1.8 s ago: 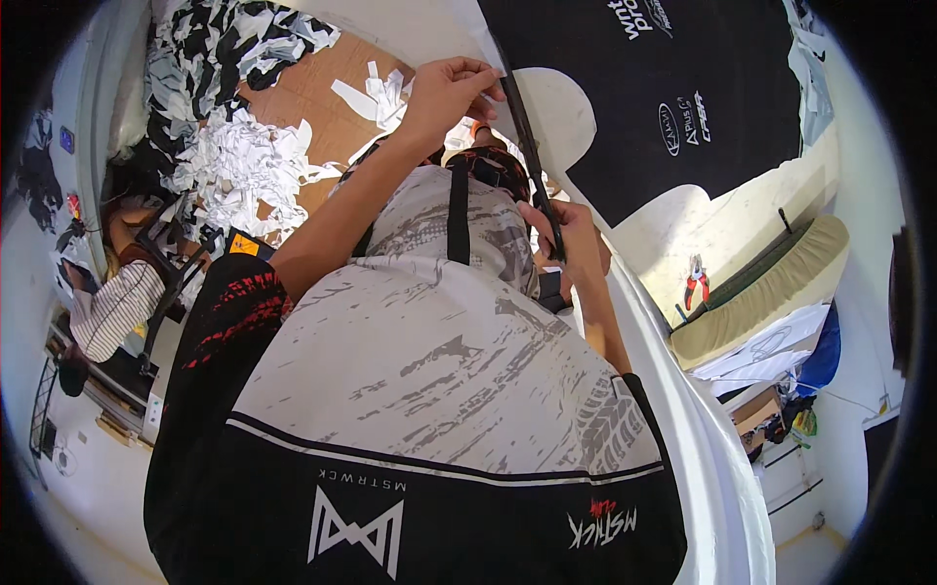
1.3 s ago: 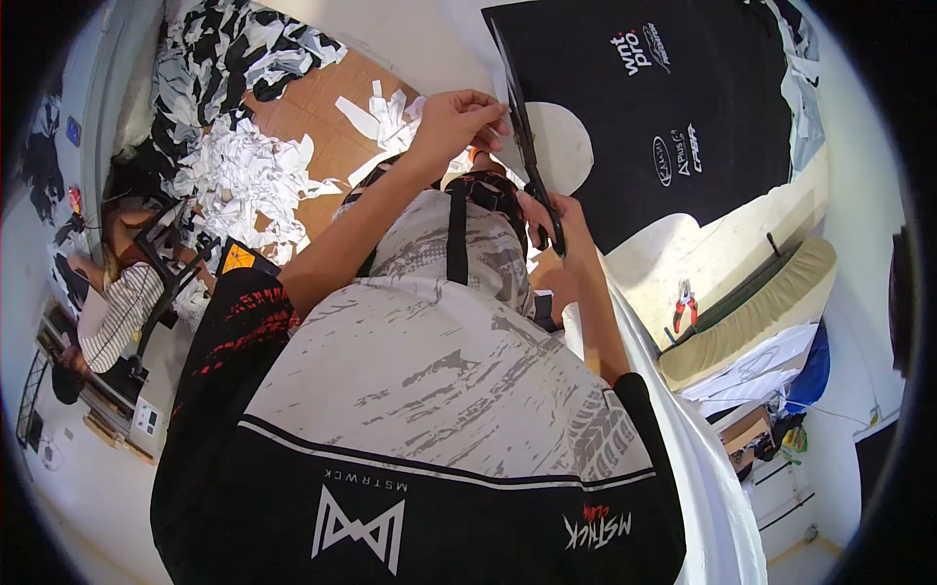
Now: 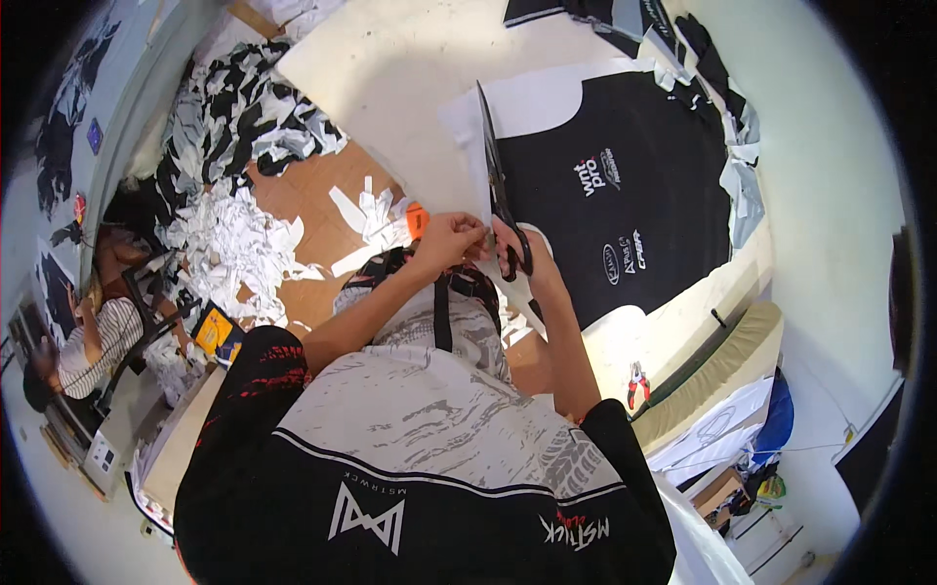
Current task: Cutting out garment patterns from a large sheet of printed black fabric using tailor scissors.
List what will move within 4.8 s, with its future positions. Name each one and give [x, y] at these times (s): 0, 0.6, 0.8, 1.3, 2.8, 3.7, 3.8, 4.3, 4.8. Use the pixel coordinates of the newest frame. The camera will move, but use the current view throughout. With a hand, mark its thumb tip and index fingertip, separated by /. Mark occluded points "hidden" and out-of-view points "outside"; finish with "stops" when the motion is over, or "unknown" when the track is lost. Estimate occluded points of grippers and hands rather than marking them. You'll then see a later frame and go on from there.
black tailor scissors: [498, 187] [621, 285] [628, 327] [639, 311] [574, 394] [575, 355] [575, 356] [571, 336] [575, 323]
black shirt panel with logos: [630, 190] [656, 216] [656, 243] [598, 241] [600, 167] [615, 307] stops
left hand: [483, 227]/[485, 234] [556, 174]/[567, 157] [619, 208]/[636, 192] [477, 248]/[482, 200] [532, 241]/[547, 226] [533, 305]/[528, 249] [534, 306]/[529, 249] [534, 309]/[531, 252] [536, 313]/[534, 256]
right hand: [495, 224]/[501, 249] [576, 294]/[579, 312] [591, 328]/[587, 346] [605, 320]/[615, 335] [555, 426]/[556, 437] [570, 392]/[578, 404] [571, 392]/[579, 404] [565, 373]/[573, 386] [570, 358]/[582, 372]

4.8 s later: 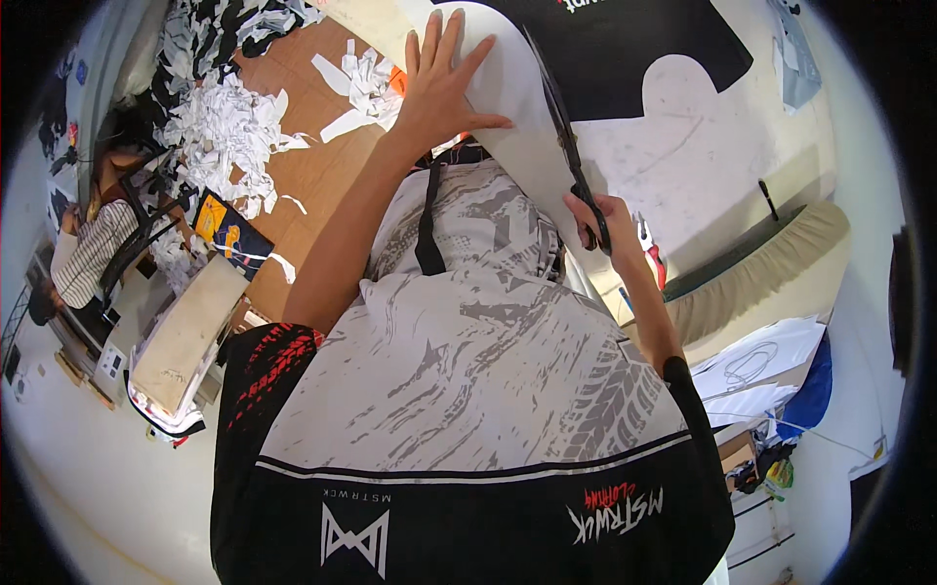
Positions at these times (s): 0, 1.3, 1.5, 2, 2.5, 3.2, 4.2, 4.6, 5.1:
black tailor scissors: [571, 149] [600, 90] [586, 76] [600, 40] [583, 9] [550, 9] [523, 102] [525, 101] [517, 76]
left hand: [511, 124]/[501, 40] [486, 124]/[481, 40] [482, 122]/[481, 39] [474, 128]/[479, 52] [470, 127]/[474, 50] [455, 115]/[452, 49] [424, 46]/[440, 19] [435, 71]/[452, 43] [453, 83]/[471, 54]
right hand: [562, 197]/[580, 222] [624, 143]/[652, 160] [615, 124]/[645, 139] [646, 80]/[678, 86] [633, 36]/[668, 30] [605, 46]/[646, 30] [528, 162]/[551, 185] [528, 160]/[552, 184] [515, 134]/[539, 158]

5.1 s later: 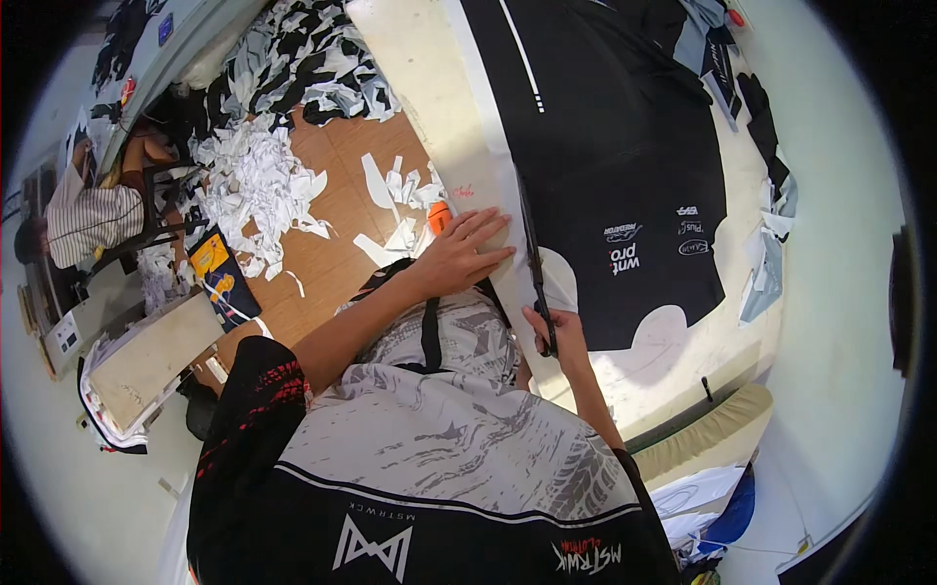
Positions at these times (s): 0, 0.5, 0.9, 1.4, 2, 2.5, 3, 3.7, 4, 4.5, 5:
black tailor scissors: [536, 268] [532, 236] [531, 217] [533, 225] [533, 211] [529, 189] [528, 157] [518, 104] [526, 98] [607, 243] [601, 328]
long white fabric offcut: [505, 197] [505, 197] [505, 197] [505, 197] [505, 197] [505, 197] [505, 197] [505, 197] [505, 197] [512, 300] [556, 413]
left hand: [493, 265]/[513, 250] [493, 268]/[516, 251] [485, 159]/[500, 136] [490, 171]/[504, 151] [491, 199]/[507, 178] [494, 212]/[510, 191] [500, 225]/[510, 206] [505, 224]/[521, 205] [505, 227]/[518, 203] [493, 180]/[494, 143] [496, 233]/[506, 195]
right hand: [524, 312]/[535, 332] [522, 275]/[535, 300] [526, 260]/[538, 289] [521, 269]/[538, 295] [521, 259]/[539, 285] [515, 232]/[534, 259] [517, 197]/[526, 227] [502, 132]/[523, 169] [511, 134]/[531, 169] [578, 269]/[574, 304] [559, 364]/[552, 382]

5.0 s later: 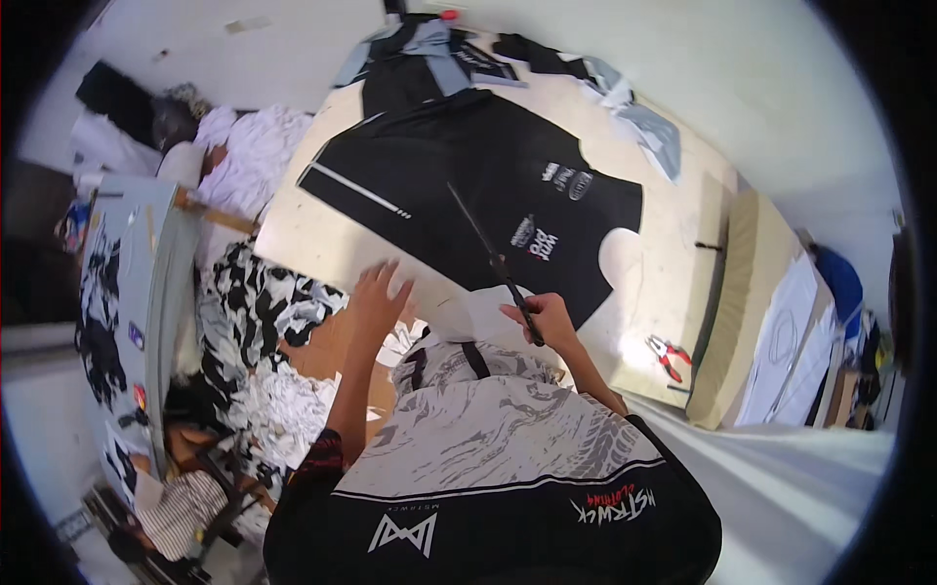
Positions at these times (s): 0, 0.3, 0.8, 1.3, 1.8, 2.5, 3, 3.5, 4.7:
black tailor scissors: [498, 265] [565, 278] [631, 295] [628, 285] [636, 293] [664, 276] stops
black shirt panel with logos: [483, 190] [417, 202] [463, 233] [379, 67] stops
Philippines sleeve fabric piece: [650, 136] [650, 136] [650, 136] [650, 136] [650, 136] [541, 211] [510, 228] [477, 270] [485, 206]
left hand: [409, 283]/[395, 261] [360, 215]/[324, 210] [481, 214]/[475, 206] [484, 157]/[482, 132] [612, 163]/[612, 139] [472, 270]/[467, 251] [412, 259]/[413, 252] [384, 190]/[378, 187] [537, 289]/[534, 260]
right hand: [503, 309]/[520, 326] [554, 328]/[567, 350] [617, 326]/[619, 348] [614, 316]/[615, 336] [611, 318]/[608, 335] [600, 269]/[621, 239] [590, 243]/[590, 233] [528, 283]/[533, 262] [545, 251]/[544, 243]

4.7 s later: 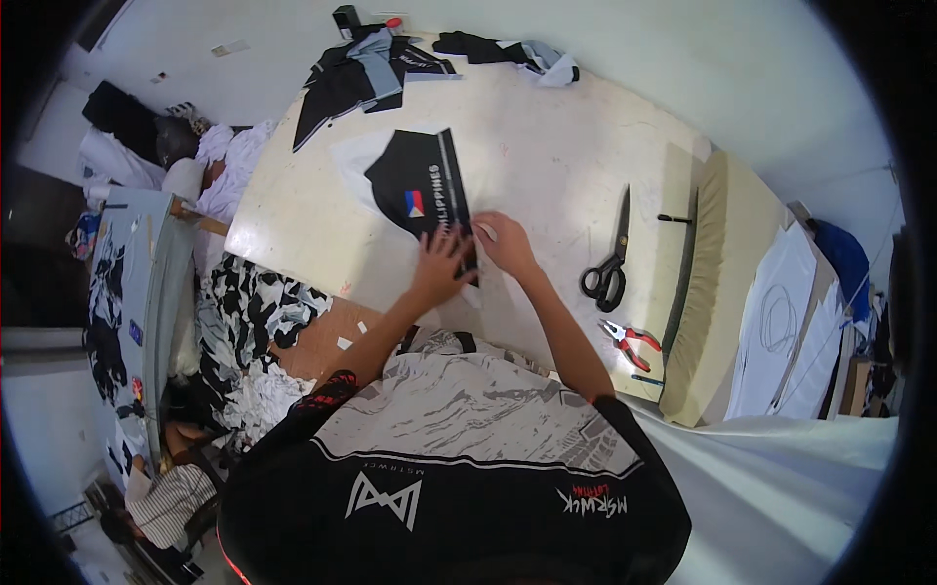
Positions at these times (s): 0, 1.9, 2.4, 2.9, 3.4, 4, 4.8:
black tailor scissors: [618, 252] [611, 247] [582, 332] [546, 339] [548, 319] stops
Philippines sleeve fabric piece: [417, 190] [456, 222] [447, 224] [437, 223] [447, 229] stops
left hand: [474, 270]/[469, 241] [398, 269]/[386, 244] [376, 262]/[363, 231] [360, 254]/[348, 235] [372, 258]/[361, 241] stops
right hand: [474, 229]/[475, 221] [594, 290]/[611, 276] [569, 360]/[567, 375] [550, 379]/[552, 394] [553, 356]/[559, 374] [562, 352]/[567, 372] [552, 355]/[564, 371]

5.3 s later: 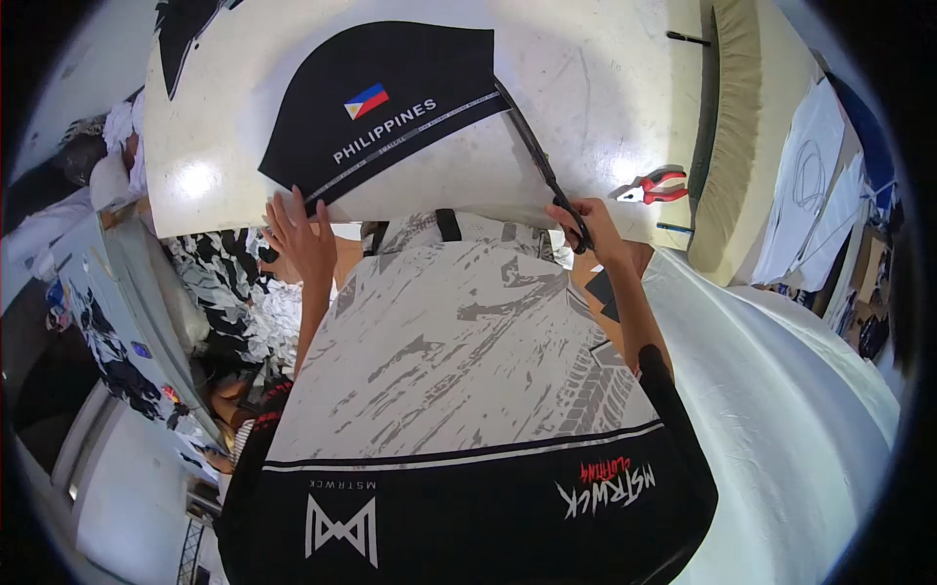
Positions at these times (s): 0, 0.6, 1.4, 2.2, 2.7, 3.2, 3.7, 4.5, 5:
black tailor scissors: [540, 161] [533, 153] [530, 137] [525, 110] [521, 102] [575, 178] [528, 182] [502, 160] [510, 172]
Philippines sleeve fabric piece: [381, 102] [397, 118] [400, 115] [402, 113] [402, 113] [331, 95] [326, 98] [329, 105] [345, 104]
left hand: [322, 205]/[298, 187] [357, 242]/[353, 228] [366, 145]/[350, 117] [368, 146]/[352, 118] [366, 145]/[351, 116] [305, 73]/[291, 41] [401, 152]/[371, 112] [409, 158]/[381, 119] [425, 167]/[406, 122]
right hand: [546, 207]/[564, 227] [531, 192]/[548, 218] [532, 177]/[541, 204] [522, 148]/[539, 178] [514, 136]/[529, 162] [561, 215]/[574, 249] [551, 224]/[568, 247] [521, 205]/[543, 222] [521, 219]/[542, 236]

